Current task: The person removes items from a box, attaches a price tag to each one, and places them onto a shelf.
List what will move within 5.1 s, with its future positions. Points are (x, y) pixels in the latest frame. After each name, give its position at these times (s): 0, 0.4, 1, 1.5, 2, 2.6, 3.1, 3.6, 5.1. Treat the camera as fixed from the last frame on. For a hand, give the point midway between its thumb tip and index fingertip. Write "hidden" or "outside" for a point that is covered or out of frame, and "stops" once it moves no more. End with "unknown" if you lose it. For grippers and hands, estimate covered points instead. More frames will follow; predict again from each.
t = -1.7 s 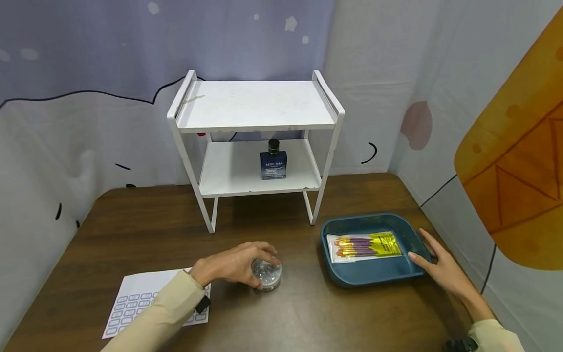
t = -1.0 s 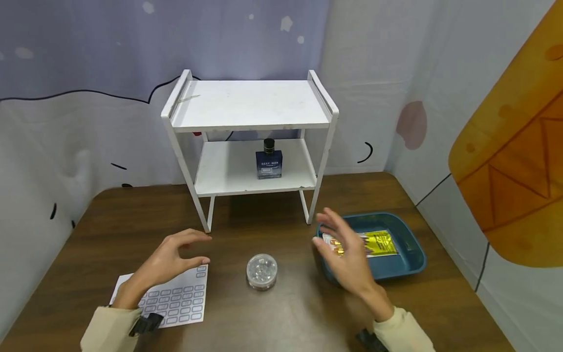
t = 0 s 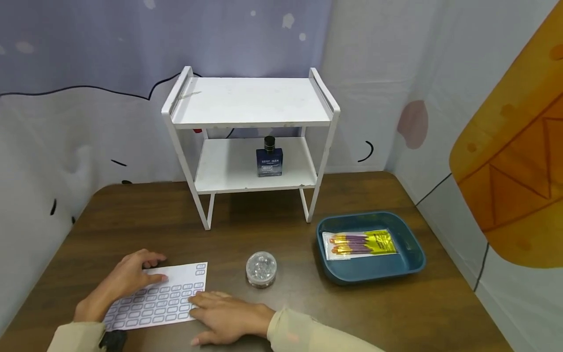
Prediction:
white sheet of price labels: (157, 296) (157, 300) (161, 283) (190, 259) (208, 278) (217, 293) (227, 291) (223, 293) (222, 299)
small blue-bordered price label: (201, 273) (197, 273) (197, 250) (198, 217) (203, 225) (205, 242) (211, 242) (212, 242) (205, 244)
left hand: (166, 267) (169, 268) (172, 250) (177, 232) (192, 229) (211, 242) (216, 243) (216, 243) (205, 237)
right hand: (190, 325) (191, 326) (193, 278) (217, 234) (231, 230) (235, 241) (241, 242) (241, 245) (235, 253)

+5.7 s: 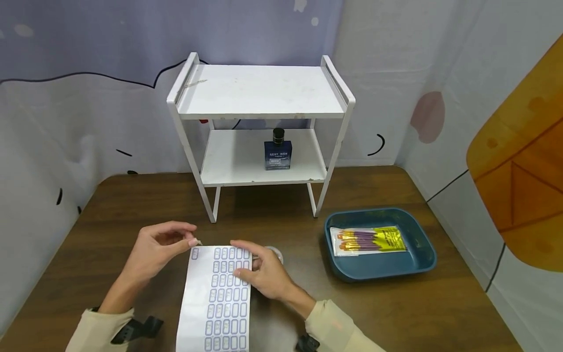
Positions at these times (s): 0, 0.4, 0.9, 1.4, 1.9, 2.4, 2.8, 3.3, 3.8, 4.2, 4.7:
clear round tub of metal tacks: (274, 257) (274, 257) (274, 257) (274, 257) (274, 257) (267, 264) (269, 254) (271, 248) (236, 317) stops
white sheet of price labels: (216, 302) (201, 303) (170, 282) (161, 290) stops
small blue-bordered price label: (197, 242) (188, 237) (188, 235) (200, 242) (218, 249) (233, 252) (238, 251) (237, 249) (242, 249) (240, 240) (239, 239)
left hand: (194, 233) (184, 232) (183, 230) (196, 235) (215, 242) (230, 248) (233, 252) (236, 248) (239, 244) (239, 239) (237, 239)
right hand: (231, 257) (219, 272) (197, 295) (207, 304) (262, 256) (260, 261) (262, 251) (264, 244) (269, 246) (238, 297) (234, 317)

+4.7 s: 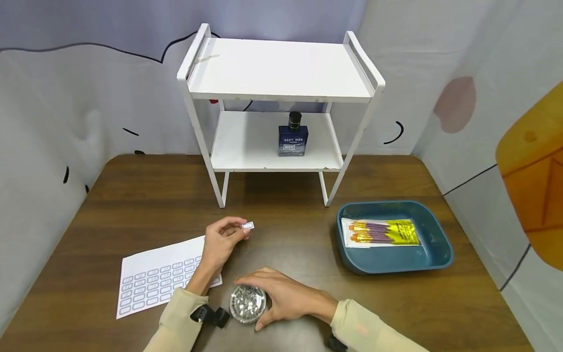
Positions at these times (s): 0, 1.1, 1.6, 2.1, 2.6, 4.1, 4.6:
clear round tub of metal tacks: (248, 302) (269, 279) (276, 263) (282, 245) stops
small blue-bordered price label: (248, 226) (242, 224) (242, 227) (257, 244) (269, 247) (272, 252) (274, 250)
left hand: (247, 226) (240, 223) (240, 228) (254, 241) (267, 245) (267, 248) (266, 242)
right hand: (243, 304) (263, 272) (267, 256) (279, 239) stops

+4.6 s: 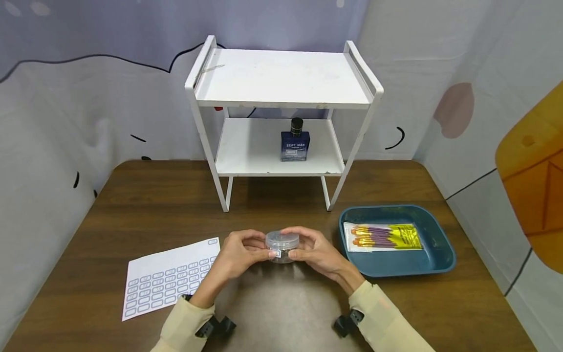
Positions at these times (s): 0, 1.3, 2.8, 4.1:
left hand: (269, 245) (270, 243) (198, 111) unknown

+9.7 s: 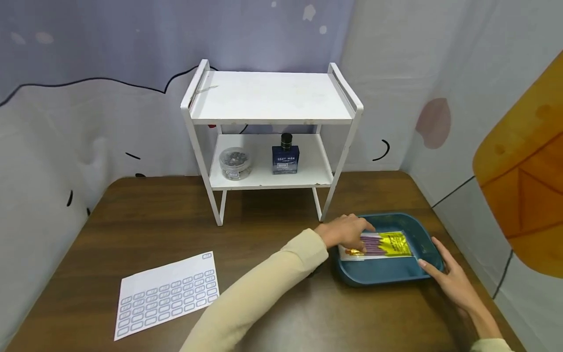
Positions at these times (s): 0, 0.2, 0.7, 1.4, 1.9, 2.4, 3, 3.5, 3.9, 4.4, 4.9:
yellow pack of paintbrushes: (375, 245) (376, 246) (376, 250) (376, 250) (380, 235) (358, 226) (286, 258) (270, 269) stops
left hand: (367, 240) (369, 241) (367, 245) (370, 247) (372, 231) (347, 221) (281, 252) (271, 262) (271, 260) (269, 259) (268, 255)

